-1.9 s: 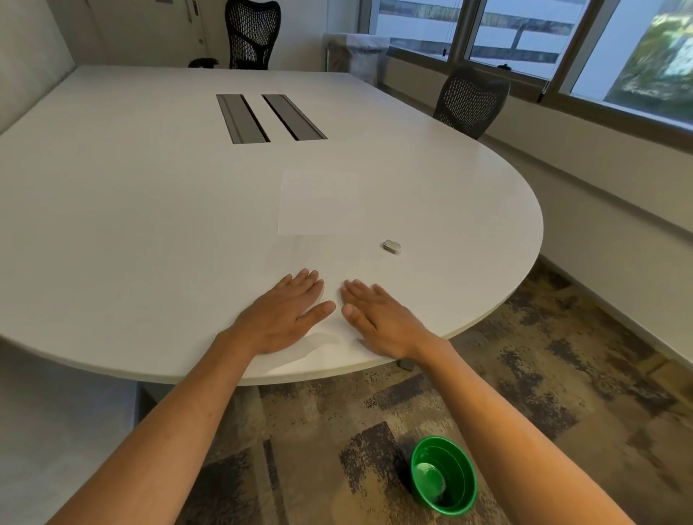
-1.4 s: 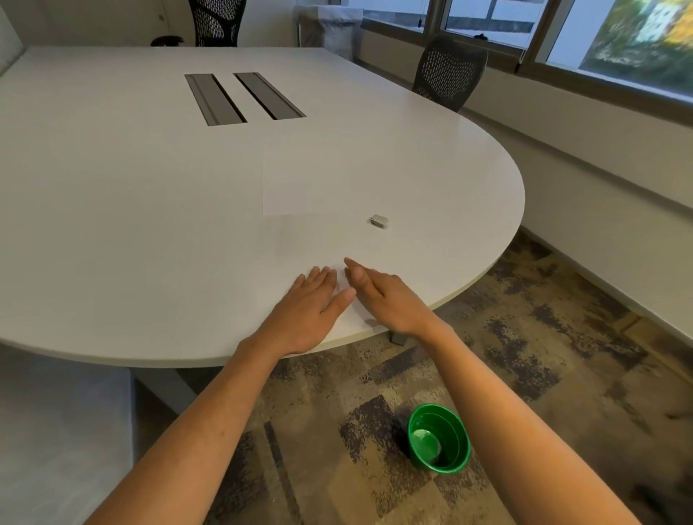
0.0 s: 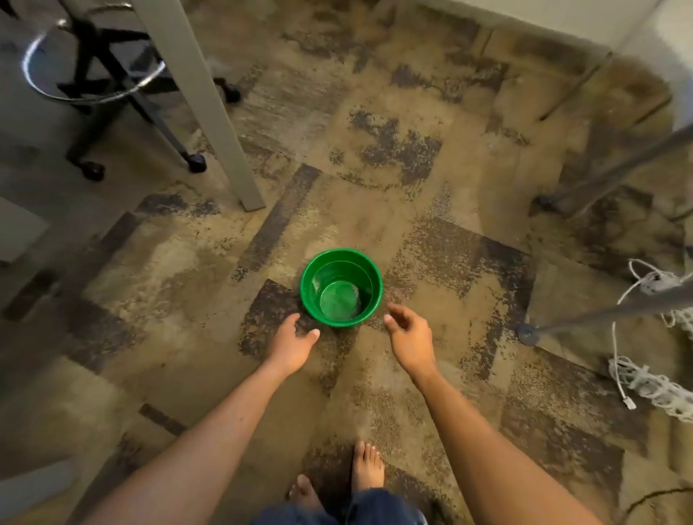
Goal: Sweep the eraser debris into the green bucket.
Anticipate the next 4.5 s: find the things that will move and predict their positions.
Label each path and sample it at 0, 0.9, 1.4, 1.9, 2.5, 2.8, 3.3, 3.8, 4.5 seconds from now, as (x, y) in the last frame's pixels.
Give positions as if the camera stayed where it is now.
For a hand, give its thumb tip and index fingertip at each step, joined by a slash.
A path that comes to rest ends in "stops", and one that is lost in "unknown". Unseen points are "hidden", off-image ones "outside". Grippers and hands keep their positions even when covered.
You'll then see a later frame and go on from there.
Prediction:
green plastic bucket: (341, 288) (331, 293) (233, 251) hidden hidden hidden hidden hidden hidden
left hand: (318, 330)/(297, 314) (304, 324)/(293, 302) (156, 315)/(114, 271) unknown
right hand: (385, 316)/(385, 303) (377, 337)/(367, 295) (299, 346)/(313, 302) unknown

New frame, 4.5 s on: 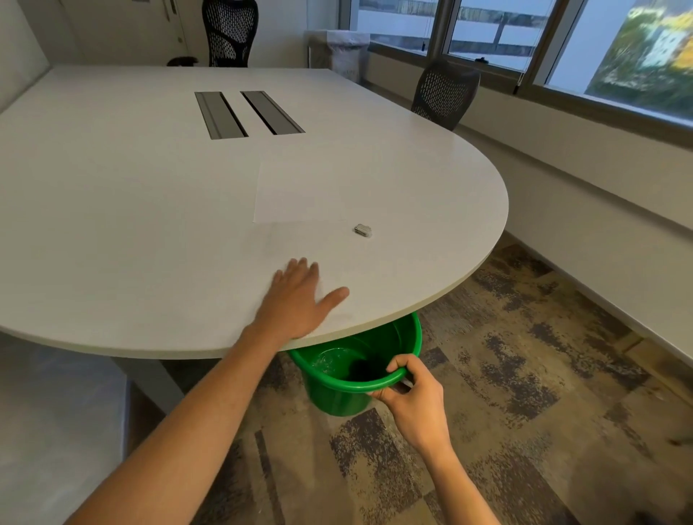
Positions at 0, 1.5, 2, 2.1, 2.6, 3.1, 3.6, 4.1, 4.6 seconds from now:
green plastic bucket: (355, 363) (363, 360) (374, 360) (378, 360) (404, 375) (428, 436) (434, 446) (423, 442) (419, 442)
left hand: (345, 289)/(316, 260) (387, 321)/(384, 279) (365, 343)/(365, 299) (377, 346)/(387, 314) (376, 364)/(384, 347) (381, 407)/(391, 390) (403, 427)/(410, 412) (401, 437)/(403, 420) (400, 429)/(397, 412)
right hand: (368, 390)/(387, 373) (371, 384)/(392, 371) (375, 388)/(396, 374) (376, 391)/(397, 377) (413, 433)/(432, 417) (485, 524)/(473, 481) (470, 478)/(475, 467) (450, 470)/(452, 458) (444, 457)/(452, 444)

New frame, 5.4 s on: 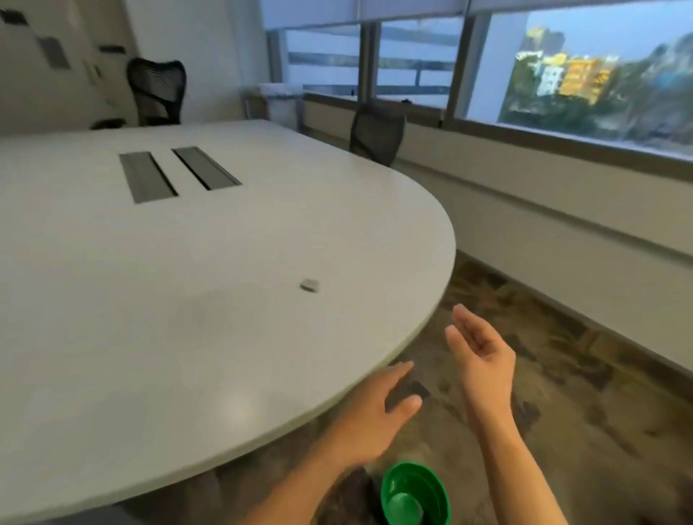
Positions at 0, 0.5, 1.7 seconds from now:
left hand: (419, 395)/(416, 357) (240, 320)/(241, 305) (207, 365)/(183, 344)
right hand: (449, 330)/(457, 307) (321, 296)/(322, 277) (301, 290)/(305, 300)

